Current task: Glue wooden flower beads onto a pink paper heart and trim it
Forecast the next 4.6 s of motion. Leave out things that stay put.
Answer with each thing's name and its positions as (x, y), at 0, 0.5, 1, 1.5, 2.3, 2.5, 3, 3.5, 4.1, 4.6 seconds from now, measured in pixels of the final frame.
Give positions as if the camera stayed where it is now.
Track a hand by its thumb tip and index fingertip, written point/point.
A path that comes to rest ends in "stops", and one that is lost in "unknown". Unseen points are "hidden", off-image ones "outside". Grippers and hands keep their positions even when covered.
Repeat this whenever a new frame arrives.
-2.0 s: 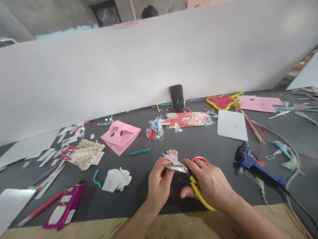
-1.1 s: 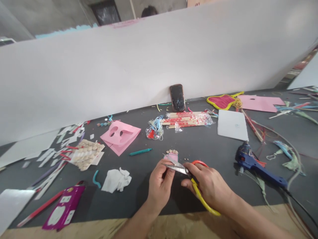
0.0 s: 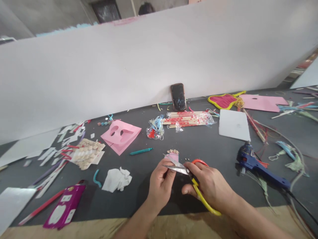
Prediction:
scissors with red and yellow handles: (193, 177) (193, 177) (192, 176) (193, 176) (193, 177) (192, 176) (206, 149) (208, 150) stops
left hand: (174, 167)/(177, 174) (173, 167)/(176, 173) (173, 167)/(177, 177) (173, 167)/(176, 178) (174, 169)/(178, 176) (174, 169)/(177, 176) (164, 158)/(166, 158) (169, 151)/(169, 146) (179, 130)/(177, 125) (185, 156)/(185, 159)
right hand: (181, 186)/(184, 168) (183, 182)/(186, 169) (181, 198)/(183, 165) (181, 200)/(182, 166) (184, 181)/(188, 175) (182, 184)/(187, 171) (206, 155)/(206, 143) (210, 159)/(209, 152) (206, 158)/(202, 154) (216, 152)/(208, 150)

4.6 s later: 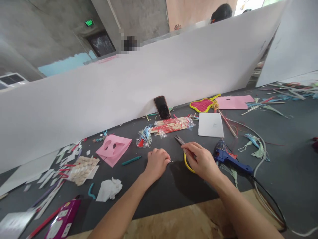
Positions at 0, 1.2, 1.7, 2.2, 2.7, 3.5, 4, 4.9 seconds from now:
scissors with red and yellow handles: (186, 149) (186, 149) (186, 149) (186, 149) (186, 149) (188, 152) (188, 150) (169, 165)
thin wooden stick: hidden (147, 176) (146, 177) (146, 177) (146, 177) (146, 177) (149, 174) (145, 162)
crumpled white tissue: (109, 189) (109, 189) (109, 186) (133, 196) (219, 205) (97, 188) (104, 187) (104, 187)
left hand: (168, 158)/(169, 161) (142, 188)/(144, 181) (111, 193)/(112, 182) (136, 203)/(142, 200) outside (123, 182)/(121, 175) (145, 173)/(148, 175) (144, 164)/(149, 165)

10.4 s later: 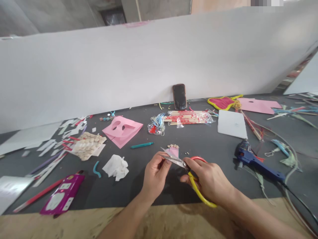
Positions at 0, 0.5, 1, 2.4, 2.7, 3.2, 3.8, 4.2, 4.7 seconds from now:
right hand: (182, 177)/(184, 162) (182, 174)/(183, 158) (180, 181)/(182, 156) (182, 176)/(184, 162) (181, 176)/(183, 159) (180, 182)/(183, 159) (183, 176)/(186, 166) (181, 178)/(183, 159) (180, 183)/(183, 159)

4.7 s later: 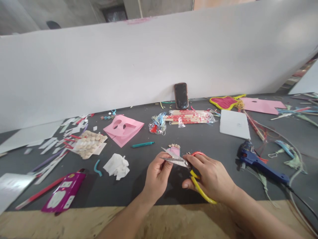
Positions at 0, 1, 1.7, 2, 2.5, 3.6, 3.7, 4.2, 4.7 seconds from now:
right hand: (181, 183)/(184, 159) (184, 175)/(187, 165) (181, 181)/(185, 159) (182, 177)/(185, 162) (183, 177)/(186, 164) (184, 178)/(187, 164) (184, 177)/(187, 164) (181, 180)/(185, 159) (181, 181)/(184, 160)

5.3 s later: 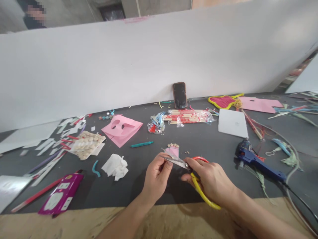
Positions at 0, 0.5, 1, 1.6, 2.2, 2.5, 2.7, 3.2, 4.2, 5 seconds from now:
right hand: (182, 175)/(185, 164) (180, 183)/(184, 160) (181, 178)/(184, 162) (182, 175)/(186, 164) (180, 179)/(183, 161) (182, 175)/(186, 165) (183, 174)/(187, 167) (180, 182)/(184, 160) (182, 175)/(187, 167) (180, 182)/(184, 161)

